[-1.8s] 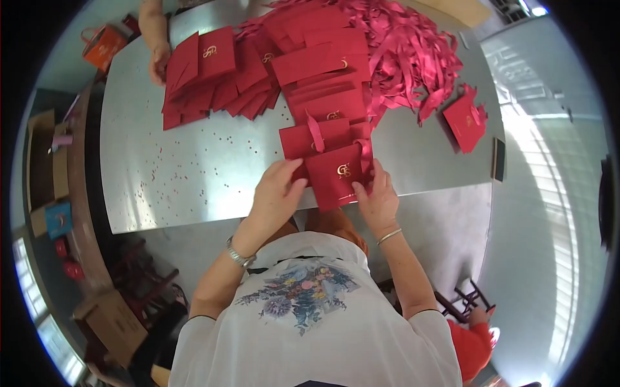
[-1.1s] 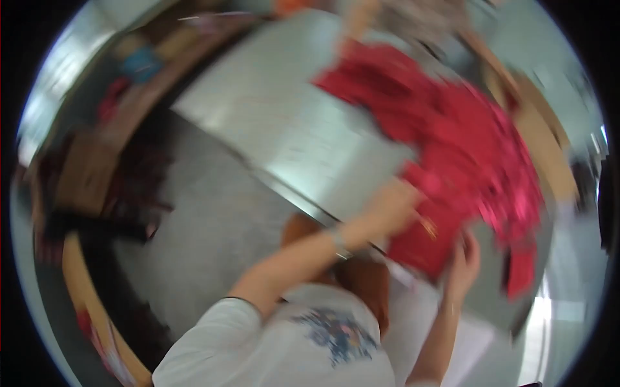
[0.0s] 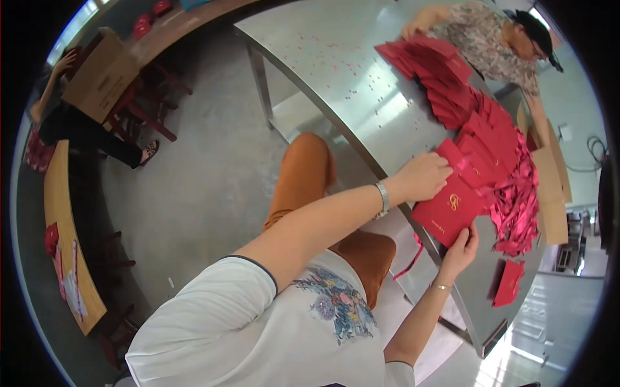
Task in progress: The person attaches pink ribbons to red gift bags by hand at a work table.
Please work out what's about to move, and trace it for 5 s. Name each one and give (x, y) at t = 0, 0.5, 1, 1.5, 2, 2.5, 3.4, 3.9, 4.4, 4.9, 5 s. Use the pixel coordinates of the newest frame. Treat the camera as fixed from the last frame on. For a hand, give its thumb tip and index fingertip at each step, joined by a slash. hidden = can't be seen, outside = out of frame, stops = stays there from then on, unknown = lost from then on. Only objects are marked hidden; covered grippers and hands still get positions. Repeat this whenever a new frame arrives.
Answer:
red gift bag with gold logo and pink ribbons: (449, 208) (441, 208) (434, 205) (437, 208) (447, 214) (439, 212) (429, 209) (429, 213) (434, 212) (432, 214) (429, 212)
pink satin ribbon: hidden hidden (480, 213) (489, 238) (488, 237) (489, 233) stops
left hand: (444, 184)/(445, 176) (437, 181)/(445, 168) (428, 175)/(437, 163) (430, 178)/(440, 166) (448, 196)/(467, 178) (449, 195)/(464, 189) (450, 195)/(453, 189) (451, 195)/(454, 189) (458, 197)/(463, 198) (454, 196)/(458, 202) (454, 193)/(457, 199)
right hand: (466, 228)/(470, 222) (457, 229)/(464, 223) (457, 229)/(462, 223) (467, 248)/(469, 245) (467, 248)/(471, 244) (455, 220)/(458, 220) (451, 210)/(458, 209) (458, 206)/(462, 209) (461, 204)/(469, 204) (455, 204)/(469, 206) (450, 203)/(465, 205)

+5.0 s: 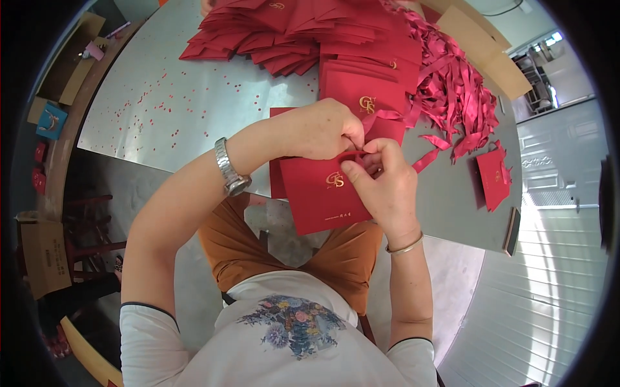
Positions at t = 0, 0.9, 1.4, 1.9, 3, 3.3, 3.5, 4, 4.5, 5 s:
red gift bag with gold logo and pink ribbons: (329, 192) (341, 191) (357, 73) (353, 175) (344, 191) (344, 192) (343, 193) (324, 201) (319, 199) (319, 203)
pink satin ribbon: (423, 162) (392, 164) (389, 62) (333, 164) (382, 195) (400, 184) (401, 188) (357, 168) (343, 180) (336, 181)
flat red gift bag with gold logo: (283, 155) (283, 155) (321, 127) (331, 111) stops
left hand: (348, 147)/(358, 147) (313, 163)/(313, 153) (295, 51)/(298, 51) (301, 148)/(305, 147) (314, 165)/(312, 162) (313, 166)/(310, 162) (313, 167)/(312, 163) (314, 168)/(318, 165) (309, 165)/(314, 161) (311, 176)/(314, 164)
right hand: (349, 164)/(370, 151) (366, 160)/(382, 149) (303, 184)/(304, 159) (361, 221)/(378, 188) (408, 231)/(406, 184) (464, 233)/(472, 186) (464, 231)/(470, 187) (335, 181)/(337, 169) (325, 173)/(331, 173) (321, 177)/(327, 176)

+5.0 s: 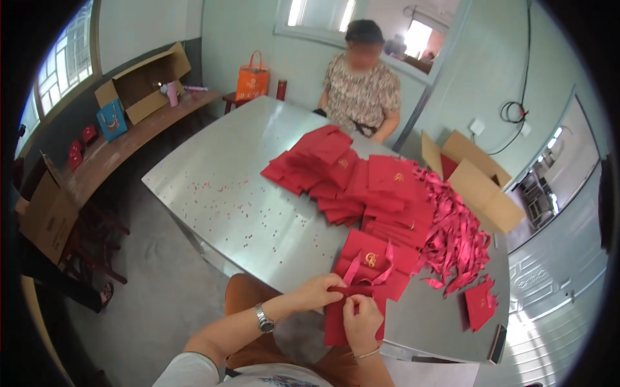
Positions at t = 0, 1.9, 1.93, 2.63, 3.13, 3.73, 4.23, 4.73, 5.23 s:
pink satin ribbon: (358, 303) (358, 301) (361, 300) (352, 303) (355, 301) (361, 303) (359, 307) (360, 294) (368, 292)
right hand: (348, 299)/(352, 299) (348, 295)/(353, 296) (350, 296)/(354, 298) (344, 297)/(348, 297) (347, 296)/(351, 297) (350, 297)/(354, 299) (349, 298)/(353, 299) (350, 286)/(355, 288) (352, 300)/(356, 299)

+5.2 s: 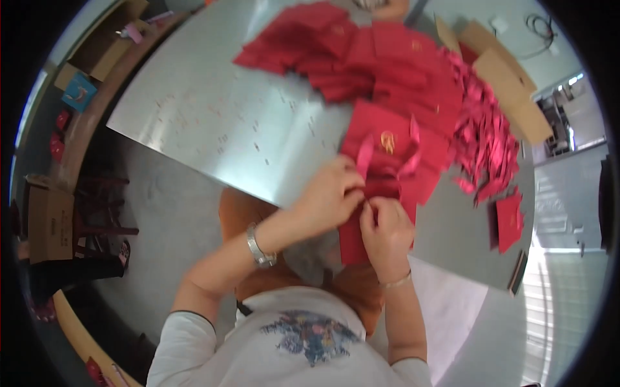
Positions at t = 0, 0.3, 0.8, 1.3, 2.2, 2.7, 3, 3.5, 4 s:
red gift bag with gold logo and pink ribbons: (360, 224) (363, 210) (360, 216) (358, 222) (354, 222) (354, 227) (356, 228) (363, 218) (366, 202)
pink satin ribbon: (386, 196) (392, 195) (389, 197) (382, 210) (375, 203) (370, 200) (367, 205) (365, 206) (359, 224)
left hand: (356, 197)/(357, 188) (356, 190)/(356, 185) (347, 192)/(357, 185) (345, 192)/(351, 192) (346, 191)/(352, 186) (345, 191)/(354, 183) (349, 183)/(355, 186) (341, 196)/(339, 196) (320, 177)/(329, 172)
right hand: (366, 206)/(372, 205) (363, 203)/(369, 201) (367, 204)/(373, 205) (367, 203)/(372, 203) (359, 194)/(365, 197) (354, 195)/(363, 187) (349, 206)/(362, 195) (344, 206)/(359, 194) (347, 236)/(403, 190)

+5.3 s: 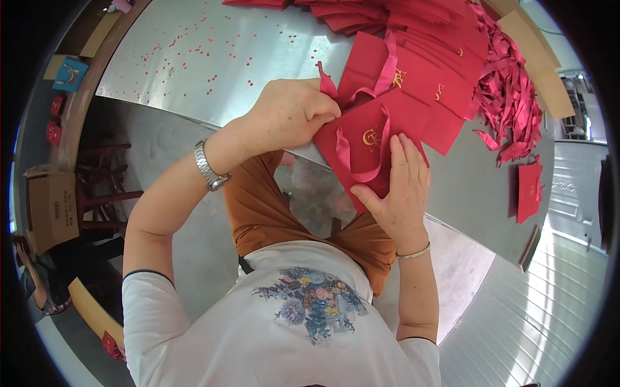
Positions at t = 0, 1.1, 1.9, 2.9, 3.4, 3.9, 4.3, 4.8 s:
red gift bag with gold logo and pink ribbons: (371, 150) (381, 179) (369, 172) (531, 186) (537, 165) (538, 171) stops
pink satin ribbon: (365, 176) (377, 148) (369, 140) hidden hidden hidden hidden hidden
flat red gift bag with gold logo: (383, 76) (383, 76) (383, 76) (385, 98) (382, 102) (396, 106) (391, 120) (397, 123)
left hand: (328, 115)/(334, 116) (321, 60)/(323, 56) (368, 88)/(376, 81) (325, 112)/(335, 83) (339, 97)/(331, 65) (359, 91)/(346, 65) (361, 96)/(351, 70) (363, 95)/(350, 69)
right hand: (356, 187)/(396, 136) (385, 135)/(379, 128) (390, 170)/(424, 146) (511, 190)/(534, 205) (515, 177)/(538, 181) (376, 253)/(373, 246) (355, 215)/(354, 208) (386, 213)/(388, 214)

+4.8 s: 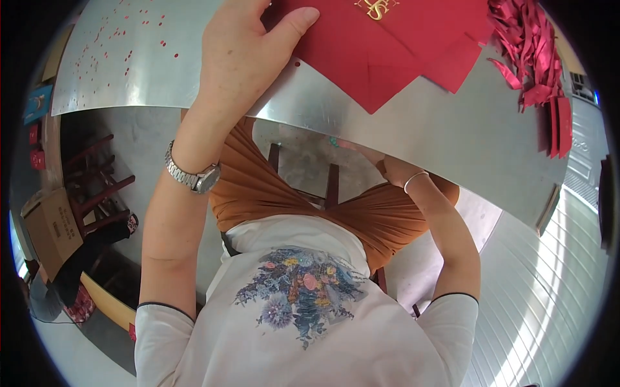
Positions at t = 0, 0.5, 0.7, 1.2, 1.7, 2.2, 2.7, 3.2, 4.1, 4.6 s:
flat red gift bag with gold logo: (368, 39) (366, 40) (366, 40) (365, 40) (365, 40) (370, 46) (387, 16) (377, 23) (376, 22) (349, 17)
left hand: (313, 10)/outside (317, 9)/outside (319, 10)/outside (321, 9)/outside (316, 7)/outside (321, 7)/outside (332, 18)/outside (339, 26)/outside (339, 26)/outside (321, 31)/(305, 4)
right hand: (386, 160)/(387, 160) (373, 160)/(376, 158) (369, 161)/(372, 159) (374, 170)/(375, 164) (377, 173)/(376, 166) (381, 177)/(378, 170) (382, 159)/(375, 153) (369, 136)/(360, 135) (349, 113)/(339, 118) (344, 158)/(340, 150)

